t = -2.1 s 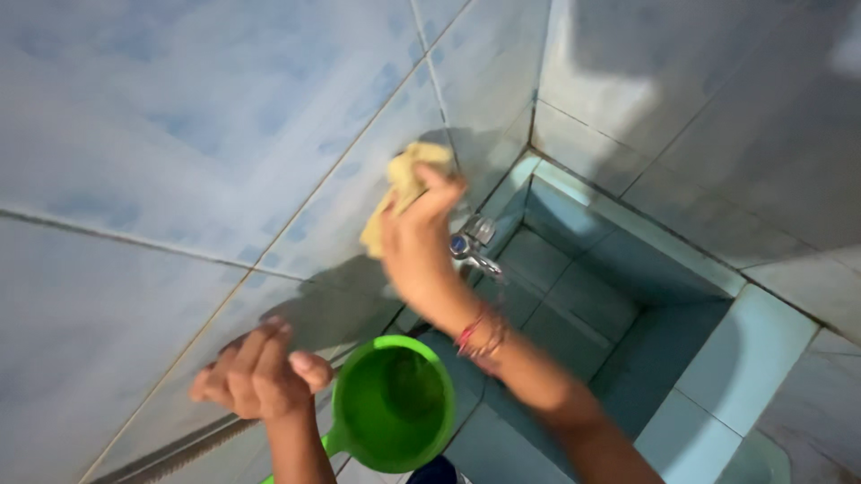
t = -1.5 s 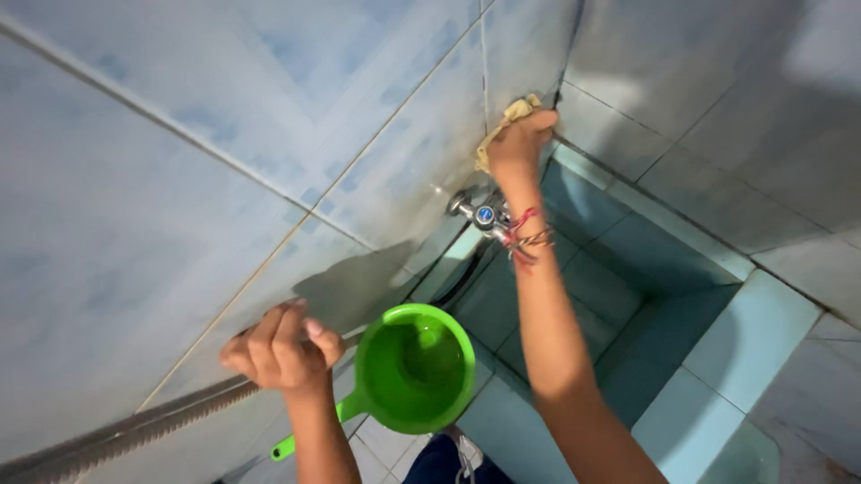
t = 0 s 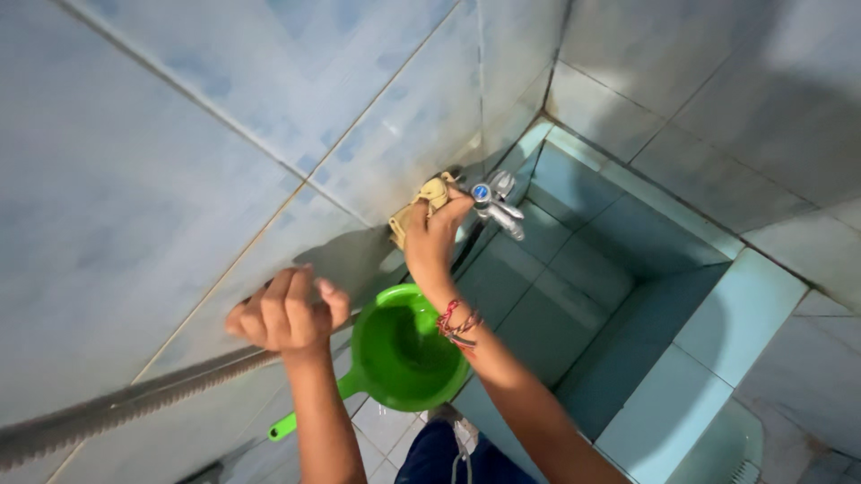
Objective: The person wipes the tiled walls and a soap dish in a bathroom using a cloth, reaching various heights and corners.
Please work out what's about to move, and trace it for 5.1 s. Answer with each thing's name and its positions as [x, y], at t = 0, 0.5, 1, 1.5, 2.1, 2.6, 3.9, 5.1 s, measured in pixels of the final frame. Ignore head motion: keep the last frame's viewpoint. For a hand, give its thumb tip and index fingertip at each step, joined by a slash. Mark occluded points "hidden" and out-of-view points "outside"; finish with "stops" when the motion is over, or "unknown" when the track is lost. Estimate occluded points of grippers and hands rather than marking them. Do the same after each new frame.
yellow cloth: [422, 206] [332, 156] [416, 173] [416, 196] outside hidden outside outside
left hand: [317, 279]/[304, 273] [304, 315]/[295, 287] [305, 307]/[289, 281] [277, 289]/[280, 249] [588, 4]/outside outside outside outside
right hand: [423, 200]/[444, 187] [314, 193]/[329, 159] [402, 179]/[426, 154] [416, 191]/[426, 156] outside unknown

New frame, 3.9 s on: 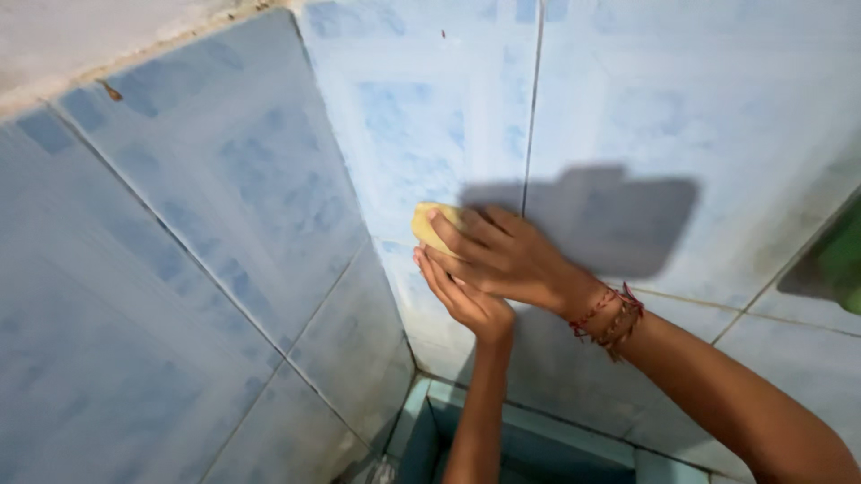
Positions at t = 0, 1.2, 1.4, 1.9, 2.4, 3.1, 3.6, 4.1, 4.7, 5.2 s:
yellow cloth: [439, 229] [432, 179] [428, 186] [383, 67] [433, 190] [345, 264] [278, 175] [400, 213] [438, 179] [445, 147]
left hand: [465, 274]/[431, 252] [468, 180]/[406, 163] [466, 189]/[419, 175] [423, 104]/[395, 72] [455, 196]/[436, 180] [362, 256]/[338, 245] [308, 181]/[279, 164] [430, 214]/[411, 199] [465, 188]/[437, 167] [469, 151]/[450, 131]
right hand: [460, 250]/[429, 239] [515, 216]/[509, 173] [519, 214]/[510, 198] [518, 207]/[513, 194] [517, 212]/[504, 202] [478, 225]/[465, 214] [483, 228]/[476, 222] [502, 230]/[495, 220] [511, 230]/[503, 219] [508, 245]/[507, 227]

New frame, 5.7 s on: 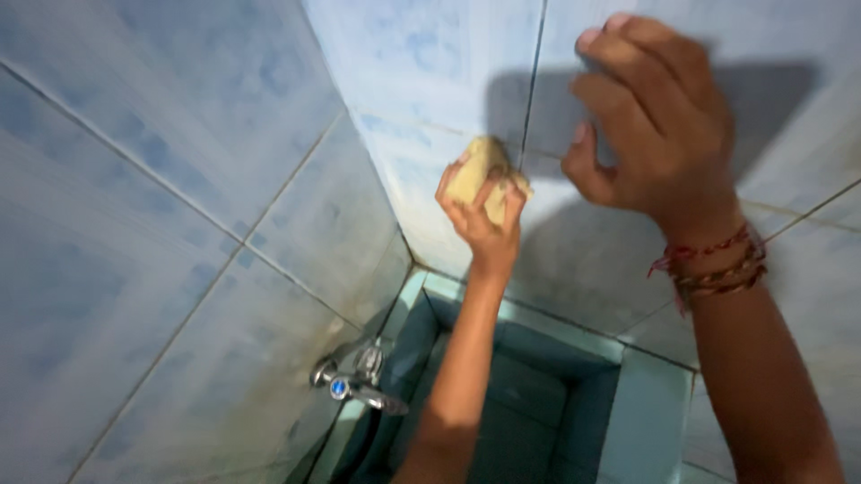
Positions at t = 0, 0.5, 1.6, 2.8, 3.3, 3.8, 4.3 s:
yellow cloth: [484, 179] [445, 120] [394, 188] [483, 263] [493, 197] [435, 257] [426, 160]
left hand: [511, 182]/[496, 168] [474, 132]/[449, 119] [414, 189]/[392, 182] [503, 264]/[484, 254] [523, 206]/[497, 199] [444, 253]/[430, 249] [446, 163]/[428, 152]
right hand: [585, 110]/[582, 85] [609, 124]/[592, 108] [514, 221]/[500, 204] [594, 268]/[594, 262] [592, 268]/[585, 263] [584, 269]/[581, 267] [614, 269]/[605, 263]

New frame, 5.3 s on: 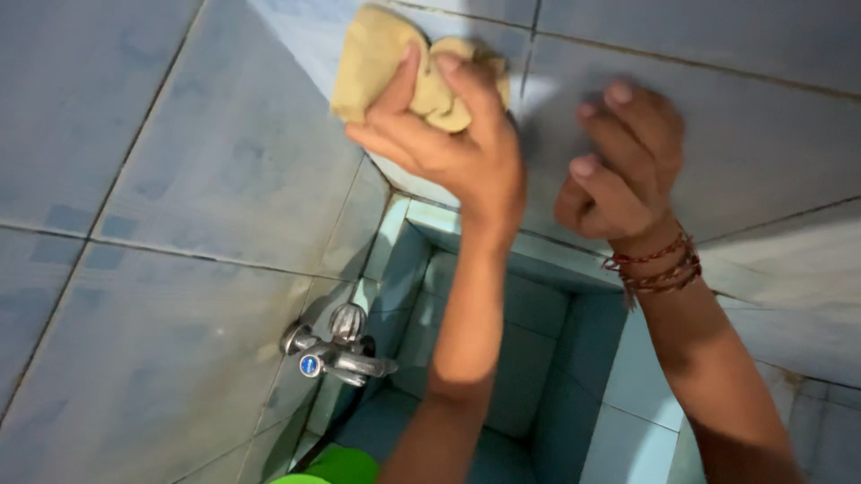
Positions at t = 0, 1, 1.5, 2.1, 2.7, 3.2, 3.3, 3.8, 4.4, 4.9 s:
yellow cloth: [414, 74] [420, 98] [413, 183] [404, 166] [423, 201] [434, 174] [428, 170] [401, 176] [400, 198] [423, 217]
left hand: [452, 74]/[420, 74] [455, 105]/[428, 99] [429, 179]/[412, 175] [413, 166]/[397, 163] [427, 194]/[414, 196] [444, 172]/[431, 173] [441, 169]/[427, 170] [411, 172]/[398, 171] [403, 192]/[392, 193] [427, 211]/[416, 211]
right hand: [592, 158]/[578, 158] [544, 146]/[537, 150] [567, 160]/[559, 162] [578, 151]/[567, 148] [593, 146]/[585, 144] [586, 156]/[578, 157] [591, 154]/[579, 154] [589, 154]/[574, 154] [574, 157]/[564, 155] [568, 151]/[556, 148]

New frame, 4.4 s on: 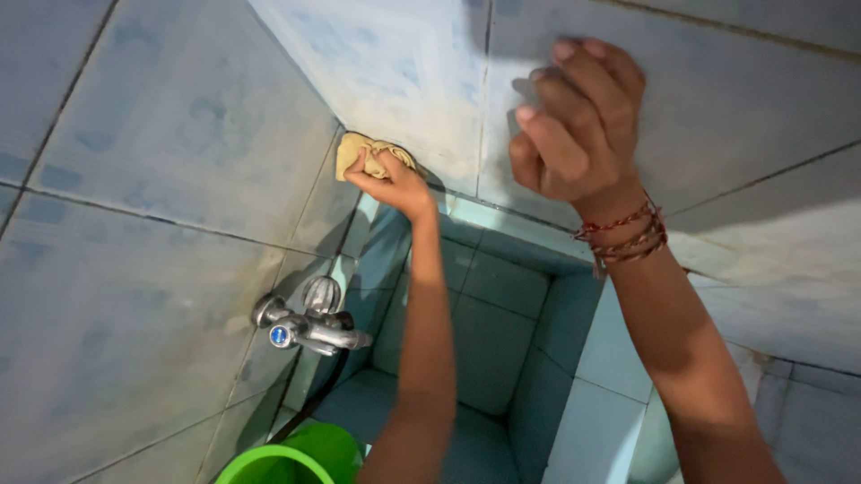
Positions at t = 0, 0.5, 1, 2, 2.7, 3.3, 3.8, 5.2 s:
yellow cloth: [374, 159] [399, 179] [442, 163] [414, 186] [452, 207] [523, 194] [683, 222] outside
left hand: [377, 152]/[366, 153] [404, 173]/[393, 173] [448, 157]/[429, 153] [429, 184]/[404, 181] [464, 206]/[440, 188] [542, 201]/[510, 166] [703, 249]/[689, 180] [750, 10]/outside
right hand: [542, 114]/[528, 113] [537, 109]/[521, 104] [518, 115]/[517, 98] [479, 112]/[468, 111] [497, 89]/[482, 55] [614, 186]/[591, 159] [747, 253]/[733, 182] outside

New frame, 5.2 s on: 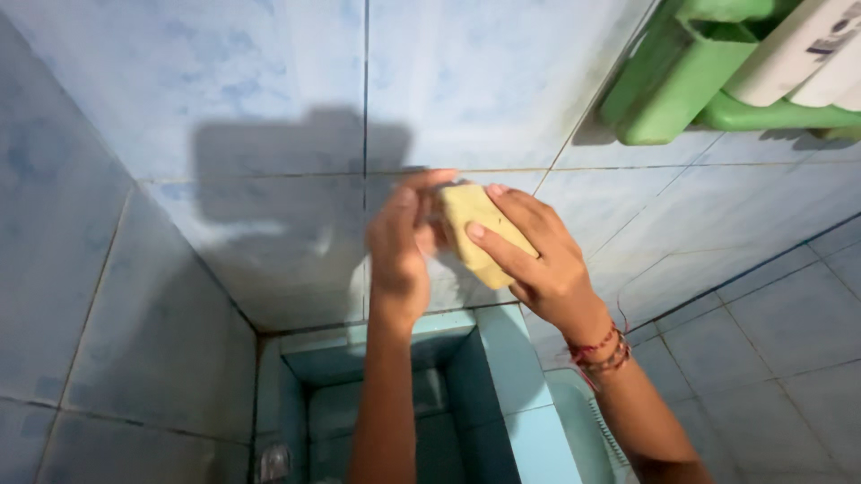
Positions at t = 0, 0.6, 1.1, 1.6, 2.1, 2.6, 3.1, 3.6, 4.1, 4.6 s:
yellow cloth: [483, 234] outside outside [336, 179] [447, 4] [449, 115] [441, 99] [376, 259] [352, 254] [388, 292]
left hand: [400, 198]/[436, 174] [294, 214]/[266, 172] [296, 222]/[265, 177] [294, 224]/[269, 177] [293, 226]/[268, 178] [290, 223]/[261, 180] [287, 227]/[262, 180] [276, 253]/[246, 223] [273, 265]/[246, 237] [276, 268]/[249, 238]
right hand: [490, 254]/[471, 220] [364, 52]/[340, 4] [371, 16]/outside [335, 201]/[305, 199] [420, 5]/outside [436, 150]/[445, 98] [421, 122]/[436, 73] [377, 270]/[356, 274] [344, 264]/[326, 263] [392, 300]/[373, 306]

